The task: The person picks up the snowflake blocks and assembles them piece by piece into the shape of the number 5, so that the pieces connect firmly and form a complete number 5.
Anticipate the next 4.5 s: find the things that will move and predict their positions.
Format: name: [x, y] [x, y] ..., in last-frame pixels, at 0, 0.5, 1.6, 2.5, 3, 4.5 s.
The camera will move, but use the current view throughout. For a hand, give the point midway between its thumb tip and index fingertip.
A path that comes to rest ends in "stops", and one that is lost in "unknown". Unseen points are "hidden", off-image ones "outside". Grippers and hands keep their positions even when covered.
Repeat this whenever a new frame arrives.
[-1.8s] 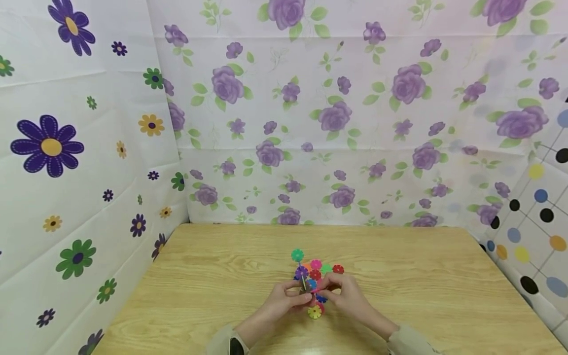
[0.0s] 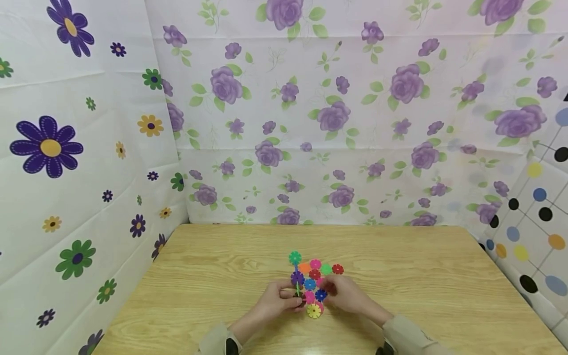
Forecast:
right hand: [317, 293] [317, 295] [318, 285] stops

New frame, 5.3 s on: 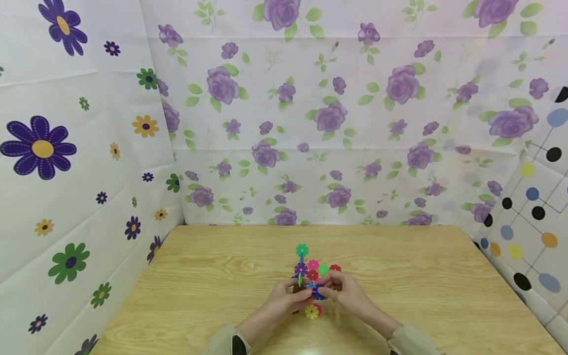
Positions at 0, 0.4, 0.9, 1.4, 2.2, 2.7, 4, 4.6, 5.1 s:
multicolored snowflake block assembly: [301, 274] [300, 274] [295, 275] [286, 274] [284, 275] [284, 276] [284, 275] [287, 278] [290, 276]
dark blue snowflake block: [319, 292] [317, 292] [313, 290] [307, 286] [305, 286] [305, 288] [305, 288] [307, 290] [309, 290]
yellow snowflake block: [311, 312] [311, 312] [311, 312] [311, 312] [311, 310] [308, 311] [317, 292] stops
left hand: [308, 282] [305, 281] [301, 280] [292, 276] [291, 277] [291, 278] [288, 276] [294, 282] [298, 281]
right hand: [313, 284] [312, 284] [314, 280] [312, 301] [306, 310] [305, 310] [314, 287] stops

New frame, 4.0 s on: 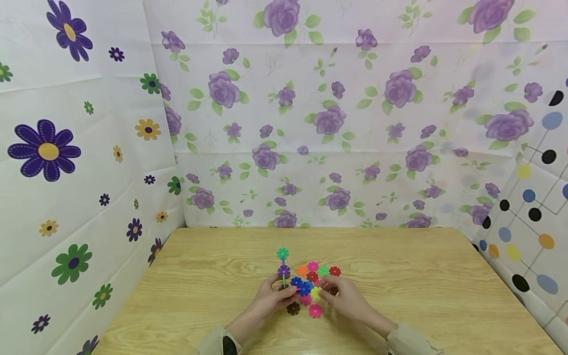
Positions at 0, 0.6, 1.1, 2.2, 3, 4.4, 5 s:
multicolored snowflake block assembly: [284, 276] [287, 279] [290, 277] [290, 267] [287, 263] [281, 262] [280, 263]
dark blue snowflake block: [304, 289] [307, 291] [309, 291] [307, 280] [302, 277] [296, 275] [295, 276]
yellow snowflake block: [317, 293] [318, 290] [319, 290] [317, 281] [312, 281] [305, 280] [305, 281]
left hand: [288, 278] [294, 283] [298, 282] [303, 281] [300, 276] [292, 275] [292, 276]
right hand: [313, 288] [314, 288] [317, 289] [315, 280] [310, 284] [310, 308] [313, 301]

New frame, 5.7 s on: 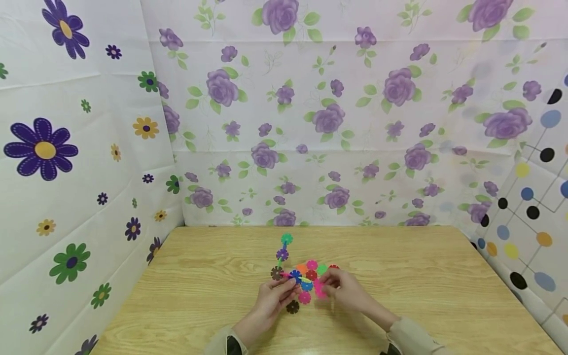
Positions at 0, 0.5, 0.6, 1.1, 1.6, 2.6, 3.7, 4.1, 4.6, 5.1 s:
multicolored snowflake block assembly: [280, 263] [281, 264] [282, 265] [282, 262] [283, 263] [294, 256] [304, 251] [301, 251] stops
pink snowflake block: [320, 291] [318, 285] [318, 284] [318, 284] [318, 286] [307, 298] [306, 291] [303, 291] [299, 289] [298, 290]
left hand: [293, 276] [293, 277] [293, 277] [296, 276] [296, 278] [294, 276] [303, 290] [300, 289] [296, 289] [294, 288]
right hand: [316, 283] [314, 277] [313, 277] [313, 277] [314, 279] [305, 292] [304, 282] [311, 278] [319, 282] [326, 280]

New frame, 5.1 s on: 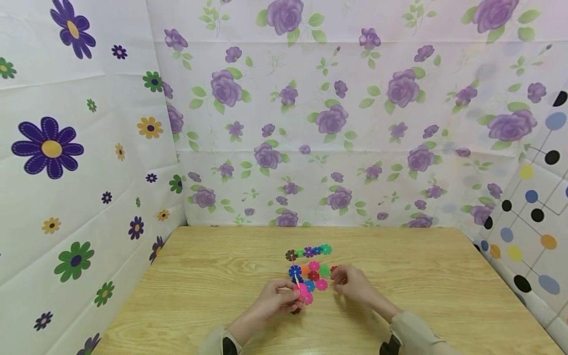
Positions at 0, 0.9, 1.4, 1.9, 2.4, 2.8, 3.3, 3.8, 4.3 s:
multicolored snowflake block assembly: [300, 253] [300, 254] [301, 255] [307, 257] [310, 255] [314, 252] [307, 248] [300, 250] [298, 250]
red snowflake block: [335, 270] [336, 269] [336, 276] [328, 282] [319, 285] [318, 286] [313, 282] [309, 282] [307, 283]
right hand: [329, 281] [332, 267] [332, 272] [323, 276] [313, 280] [311, 282] [308, 278] [312, 279] [317, 280]

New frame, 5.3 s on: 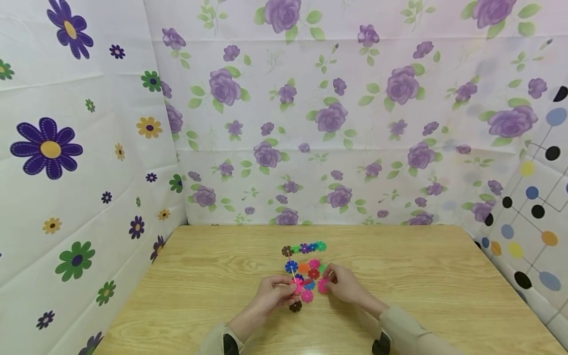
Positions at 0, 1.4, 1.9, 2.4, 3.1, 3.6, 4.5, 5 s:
multicolored snowflake block assembly: [296, 249] [300, 252] [302, 249] [298, 254] [284, 247] [281, 251] [305, 304] [304, 302]
dark blue snowflake block: [291, 266] [295, 270] [296, 268] [296, 271] [292, 265] [293, 265] [319, 292] [318, 288]
yellow snowflake block: [294, 276] [296, 279] [297, 278] [299, 279] [300, 272] [302, 269] [321, 282] [320, 279]
pink snowflake block: [298, 286] [300, 288] [301, 288] [304, 287] [308, 278] [311, 272] [326, 273] [324, 271]
red snowflake block: [307, 283] [309, 286] [310, 286] [312, 283] [313, 270] stops
pink snowflake block: [324, 286] [320, 283] [319, 284] [320, 278] [318, 260] [317, 253] [307, 263] [304, 261]
left hand: [295, 281] [296, 285] [297, 285] [301, 285] [304, 276] [308, 271] [301, 260] [309, 259]
right hand: [320, 278] [313, 275] [314, 277] [314, 269] [319, 257] [311, 272] [320, 264] [318, 262]

